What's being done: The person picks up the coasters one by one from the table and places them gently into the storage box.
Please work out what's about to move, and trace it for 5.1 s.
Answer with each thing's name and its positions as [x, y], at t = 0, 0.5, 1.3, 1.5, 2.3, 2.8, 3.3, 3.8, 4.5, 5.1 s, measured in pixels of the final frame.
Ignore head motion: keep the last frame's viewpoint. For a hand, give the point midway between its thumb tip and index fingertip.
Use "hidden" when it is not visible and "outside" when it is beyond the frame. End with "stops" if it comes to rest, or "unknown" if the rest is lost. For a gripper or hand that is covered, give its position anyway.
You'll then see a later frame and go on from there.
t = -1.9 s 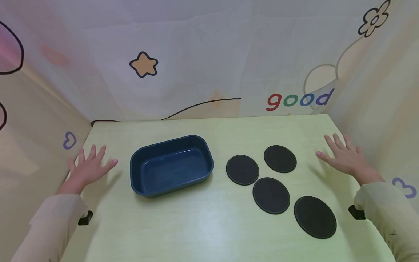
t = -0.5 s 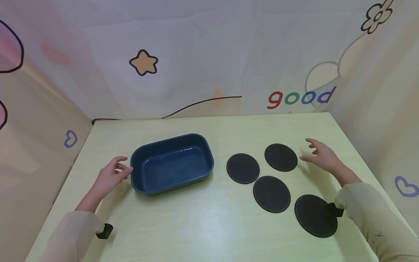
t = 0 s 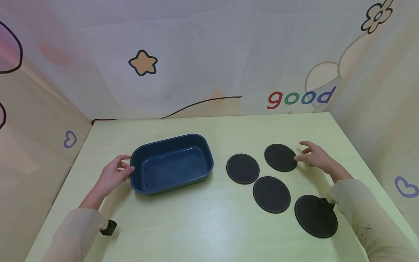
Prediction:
round black coaster: [281, 158] [281, 158] [281, 157] [281, 157] [280, 158] [282, 156] [286, 147] [265, 141] [226, 144] [200, 148]
right hand: [292, 148] [289, 148] [286, 154] [287, 154] [288, 154] [290, 149] [295, 141] [277, 134] [240, 134] [215, 137]

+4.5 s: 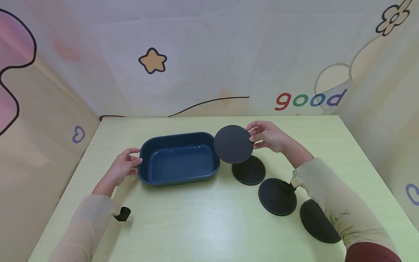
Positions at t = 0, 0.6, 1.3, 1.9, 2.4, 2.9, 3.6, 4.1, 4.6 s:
round black coaster: [234, 144] [207, 148] [188, 151] [179, 160] stops
right hand: [248, 135] [222, 137] [204, 141] [195, 148] [194, 152] [195, 151] [202, 150] [224, 148] [242, 148]

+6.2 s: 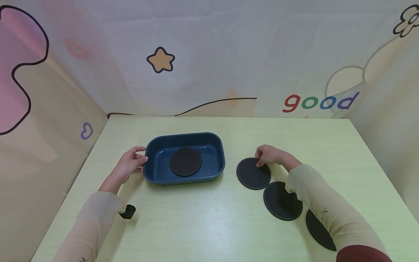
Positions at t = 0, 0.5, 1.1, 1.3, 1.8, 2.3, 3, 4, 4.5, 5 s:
round black coaster: [254, 173] [254, 174] [254, 172] [254, 169] [247, 153] [225, 143] [192, 147] [185, 159] stops
right hand: [256, 160] [256, 159] [258, 154] [258, 151] [255, 137] [238, 130] [208, 137] [200, 149] stops

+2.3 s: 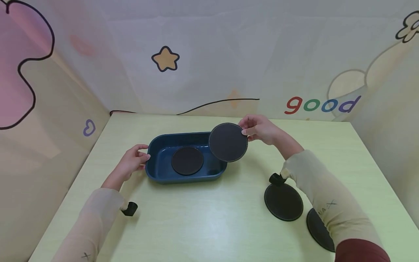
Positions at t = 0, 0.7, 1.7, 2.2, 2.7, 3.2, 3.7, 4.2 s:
round black coaster: [228, 143] [195, 146] [187, 158] stops
right hand: [240, 130] [210, 136] [202, 149] [203, 151] [203, 151] [203, 149] [214, 153] [236, 161]

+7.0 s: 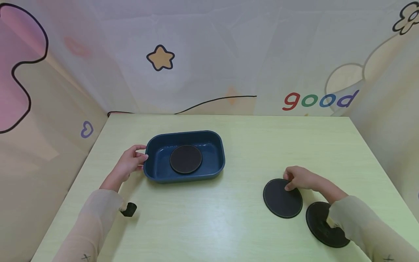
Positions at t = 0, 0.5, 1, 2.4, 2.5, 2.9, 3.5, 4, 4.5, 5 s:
round black coaster: [283, 198] [285, 195] [285, 187] [218, 144] [212, 144] [192, 146] [182, 154] [184, 156] stops
right hand: [283, 181] [287, 176] [289, 167] [235, 135] [230, 136] [211, 138] [198, 145] [199, 148] stops

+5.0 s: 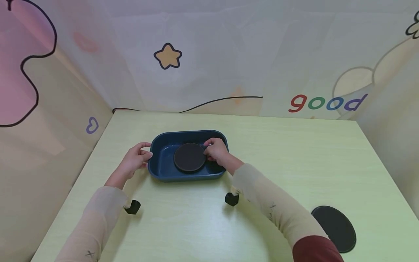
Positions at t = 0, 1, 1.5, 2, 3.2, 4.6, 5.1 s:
round black coaster: [334, 229] [334, 229] [334, 229] [334, 229] [334, 229] [349, 236] [352, 233]
right hand: [206, 148] [237, 158] [261, 167] [285, 174] [316, 195] [328, 207] [331, 200]

